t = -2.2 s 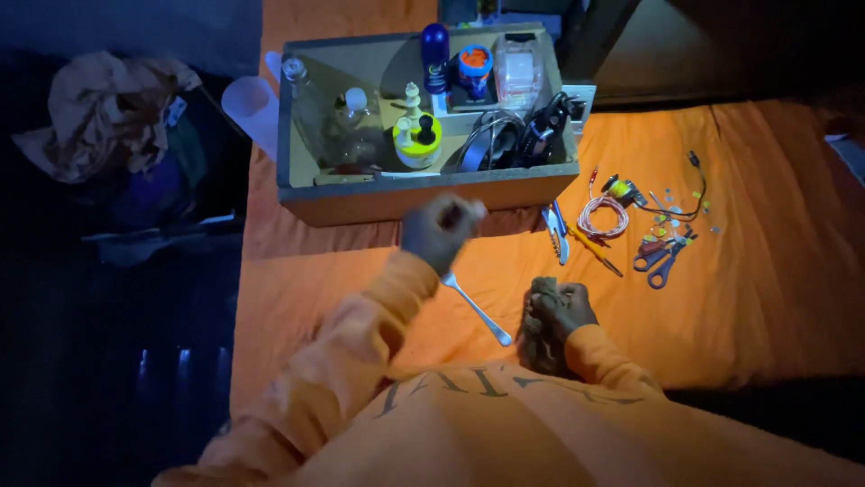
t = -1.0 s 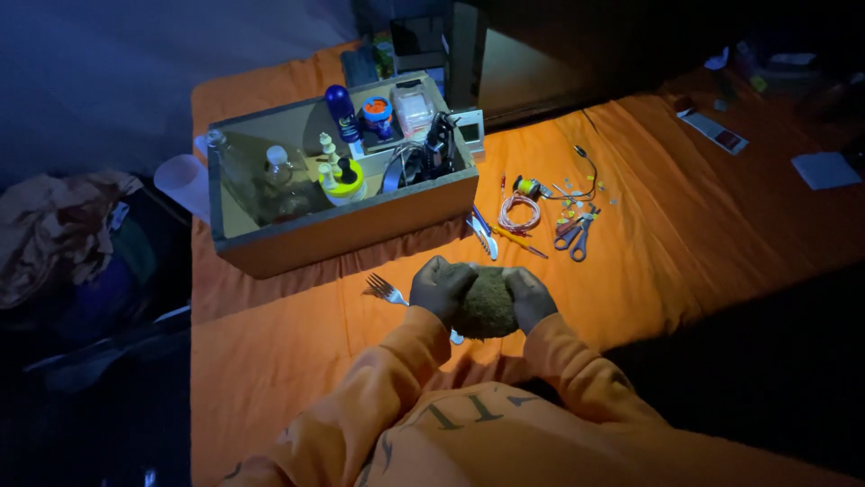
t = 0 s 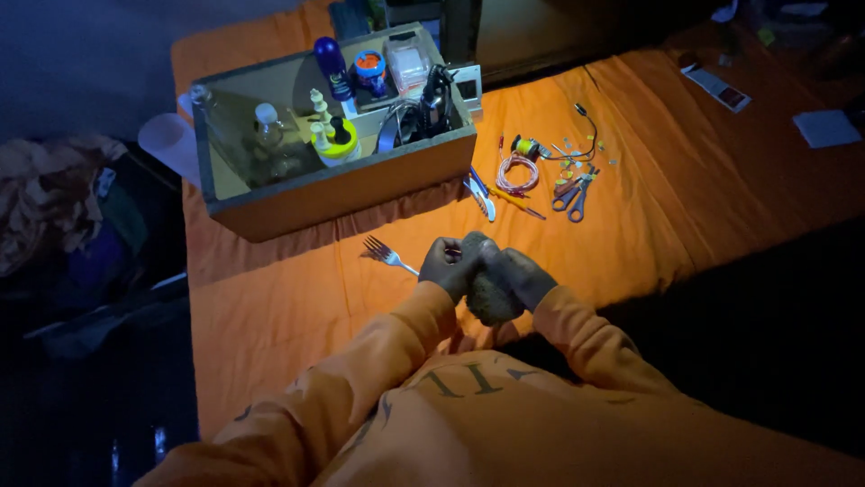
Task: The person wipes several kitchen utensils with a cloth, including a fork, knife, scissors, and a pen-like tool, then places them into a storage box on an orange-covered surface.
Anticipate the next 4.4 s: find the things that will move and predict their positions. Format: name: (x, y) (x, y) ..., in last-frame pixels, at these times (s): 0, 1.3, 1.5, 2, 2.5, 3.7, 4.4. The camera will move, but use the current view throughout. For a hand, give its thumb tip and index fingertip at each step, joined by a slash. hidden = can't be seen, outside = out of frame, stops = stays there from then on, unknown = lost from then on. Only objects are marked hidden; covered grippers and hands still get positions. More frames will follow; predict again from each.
olive-green cloth: (492, 287) (510, 252) (509, 245) (492, 203) (471, 210) stops
metal fork: (411, 269) (394, 250) (425, 237) (458, 235) (450, 235) (447, 247) (442, 245)
left hand: (478, 242)/(461, 247) (394, 264)/(393, 260) (424, 253)/(426, 238) (457, 245)/(461, 230) (450, 250)/(459, 238) (449, 251)/(459, 233) (441, 245)/(449, 234)
right hand: (486, 251)/(484, 262) (507, 233)/(506, 237) (507, 228)/(512, 231) (486, 213)/(478, 198) (468, 218)/(465, 208) (470, 223)/(465, 202) (474, 224)/(458, 203)

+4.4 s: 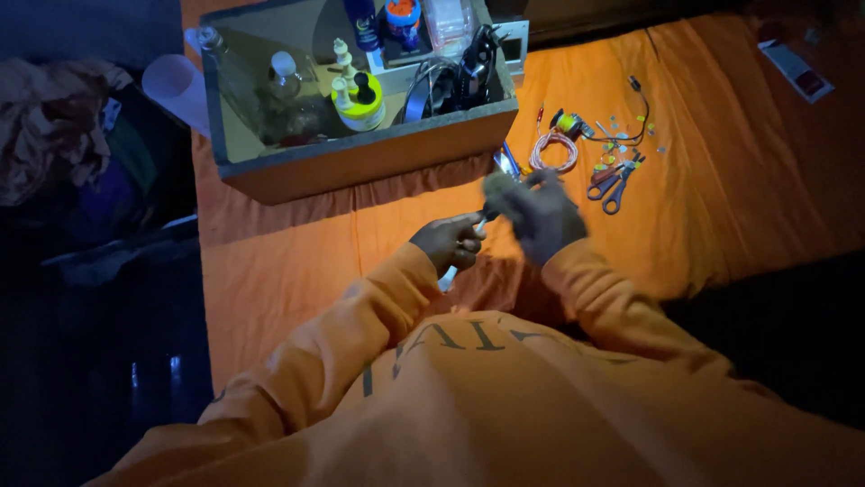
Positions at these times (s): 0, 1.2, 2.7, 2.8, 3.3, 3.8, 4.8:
olive-green cloth: (511, 198) (533, 206) (549, 171) (563, 186) (520, 178) (488, 213) (516, 166)
metal fork: (473, 235) (473, 224) (478, 208) (470, 225) (477, 219) (464, 232) (476, 217)
left hand: (472, 233)/(482, 221) (473, 224)/(473, 209) (477, 226)/(477, 208) (477, 230)/(474, 210) (481, 226)/(483, 208) (470, 231)/(480, 222) (481, 225)/(482, 201)
right hand: (513, 217)/(499, 193) (518, 211)/(536, 190) (540, 174)/(541, 171) (555, 159)/(559, 170) (516, 196)/(511, 184) (499, 217)/(492, 214) (516, 192)/(509, 170)

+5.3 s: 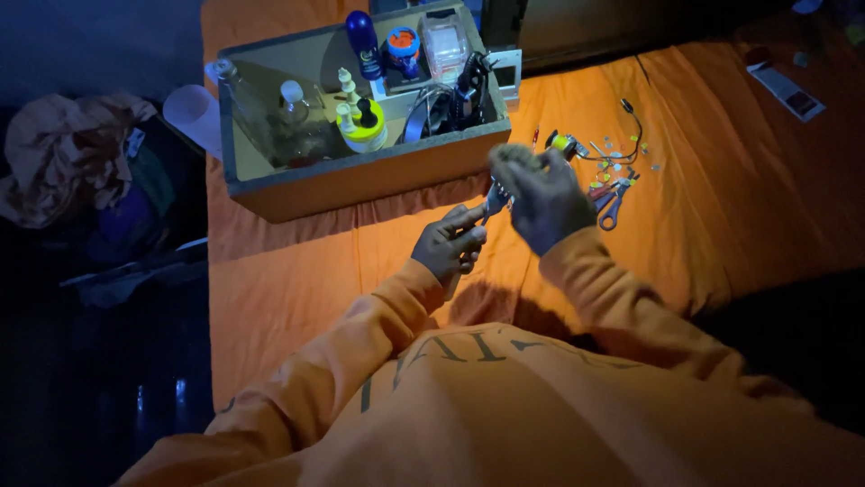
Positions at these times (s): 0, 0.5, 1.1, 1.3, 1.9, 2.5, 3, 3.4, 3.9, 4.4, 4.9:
olive-green cloth: (515, 170) (536, 229) (535, 217) (553, 196) (551, 162) (525, 177) (535, 193) (554, 208) (485, 229) (476, 226) (487, 211)
metal fork: (478, 225) (474, 228) (489, 217) (504, 214) (502, 214) (489, 216) (493, 226) (480, 232) (477, 245) (465, 242) (463, 235)
left hand: (484, 232)/(485, 209) (468, 210)/(458, 207) (462, 202)/(465, 212) (475, 223)/(486, 219) (477, 245)/(486, 229) (468, 241)/(479, 231) (474, 245)/(482, 232) (460, 244)/(474, 231) (459, 244)/(472, 233) (455, 231)/(463, 230) (447, 238)/(458, 233)
right hand: (508, 190)/(504, 169) (533, 207)/(534, 204) (522, 217)/(530, 207) (532, 191)/(546, 183) (527, 188)/(525, 158) (518, 198)/(516, 180) (530, 212)/(529, 190) (554, 188)/(578, 177) (487, 241)/(481, 216) (488, 238)/(477, 218) (495, 232)/(484, 210)

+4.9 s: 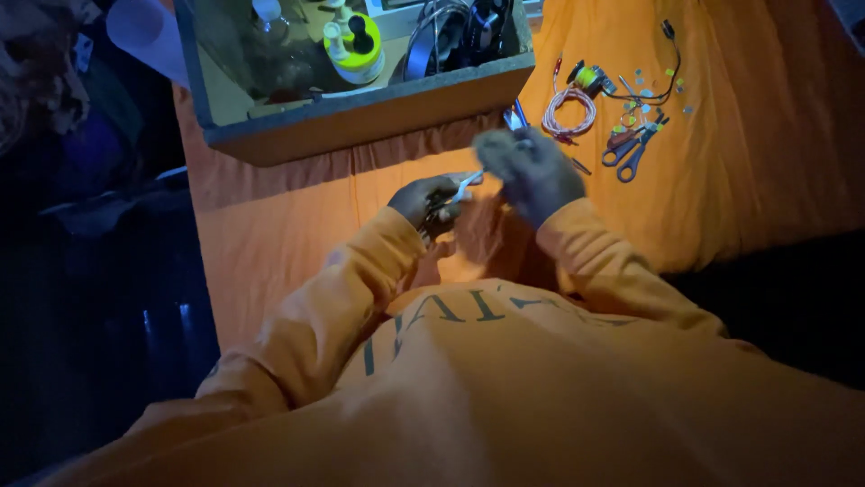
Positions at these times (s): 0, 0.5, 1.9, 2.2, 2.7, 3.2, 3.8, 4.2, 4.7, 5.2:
olive-green cloth: (500, 154) (578, 165) (540, 168) (535, 156) (506, 154) (521, 169) (524, 169) (493, 174) (521, 193) (548, 171)
metal fork: (472, 181) (476, 181) (507, 164) (487, 181) (484, 174) (487, 195) (451, 172) (448, 186) (461, 187) (504, 193)
left hand: (453, 184)/(466, 179) (450, 189)/(462, 182) (475, 179)/(475, 177) (458, 192)/(454, 192) (464, 180)/(461, 183) (487, 214)/(487, 192) (458, 168)/(467, 164) (456, 179)/(466, 171) (478, 182)/(486, 165) (482, 232)/(493, 196)
right hand: (508, 180)/(497, 154) (599, 141)/(585, 136) (541, 159)/(539, 161) (539, 130)/(540, 127) (509, 179)/(507, 159) (512, 166)/(524, 133) (509, 186)/(513, 156) (498, 197)/(476, 161) (548, 138)/(514, 164) (551, 137)/(542, 148)

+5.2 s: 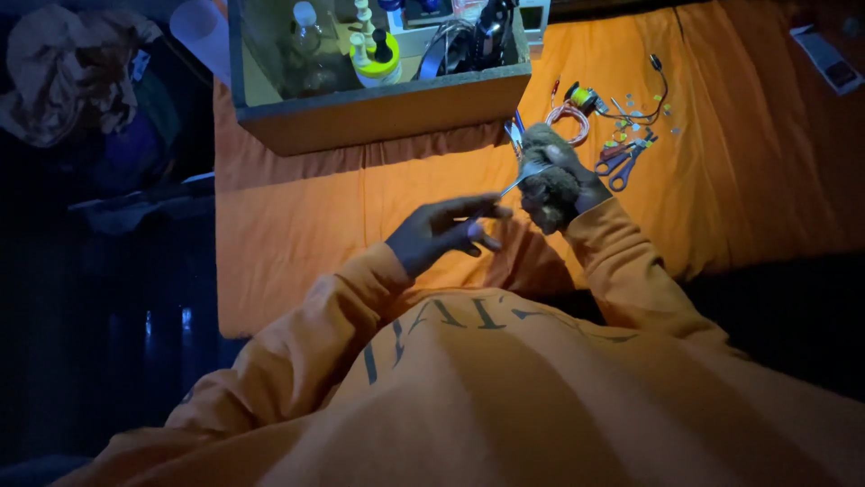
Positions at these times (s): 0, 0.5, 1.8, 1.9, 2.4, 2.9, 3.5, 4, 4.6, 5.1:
olive-green cloth: (546, 179) (561, 176) (488, 230) (483, 226) (482, 226) (483, 231) (488, 239) (512, 215) (598, 254) (580, 248)
metal fork: (503, 195) (481, 199) (392, 57) (363, 88) (362, 131) (356, 130) (351, 108) stops
silver folding corkscrew: (515, 139) (515, 139) (515, 139) (515, 139) (515, 139) (515, 139) (515, 139) (515, 139) (521, 135) (499, 150)
left hand: (480, 230)/(492, 198) (476, 201)/(487, 190) (352, 71)/(367, 67) (346, 83)/(358, 84) (362, 119)/(363, 119) (352, 113)/(362, 111) (415, 146)/(419, 149) (498, 199)/(496, 203) (537, 159)/(515, 153) (504, 164)/(493, 161)
right hand: (550, 147)/(541, 157) (545, 178)/(549, 163) (490, 212)/(480, 222) (488, 215)/(475, 223) (477, 240)/(475, 230) (480, 252)/(480, 234) (485, 212)/(483, 222) (505, 177)/(512, 162) (596, 233)/(590, 234) (581, 216)/(583, 208)

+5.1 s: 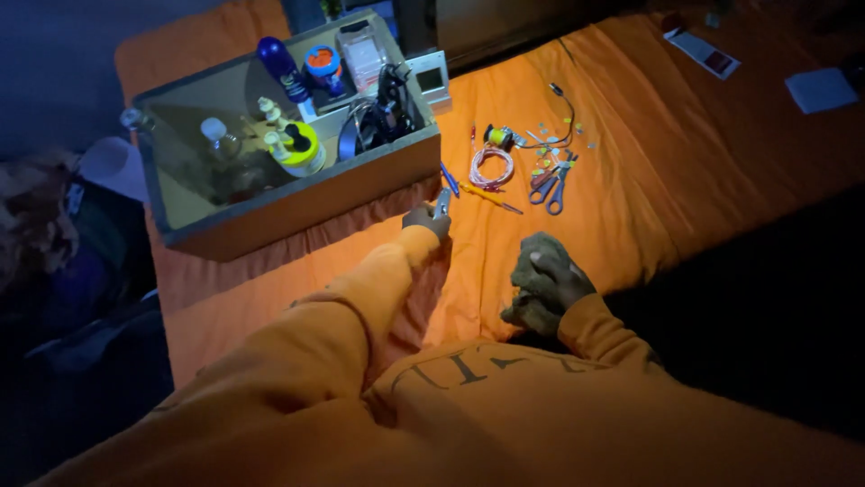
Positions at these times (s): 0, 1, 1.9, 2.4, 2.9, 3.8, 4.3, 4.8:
olive-green cloth: (538, 281) (460, 231) (471, 264) (449, 208) (443, 216) (450, 230) (422, 211) (477, 186)
silver folding corkscrew: (441, 206) (442, 252) (432, 245) (435, 234) (432, 239) (428, 223) (427, 242) (415, 219)
left hand: (449, 217)/(439, 216) (443, 247)/(448, 243) (436, 229)/(425, 231) (432, 242)/(436, 238) (427, 245)/(429, 240) (431, 245)/(434, 236) (427, 246)/(433, 240) (403, 244)/(404, 231)
right hand: (529, 252)/(530, 243) (449, 255)/(439, 233) (464, 242)/(466, 233) (450, 228)/(435, 199) (448, 244)/(433, 214) (436, 218)/(442, 208) (435, 236)/(412, 212) (471, 212)/(470, 199)

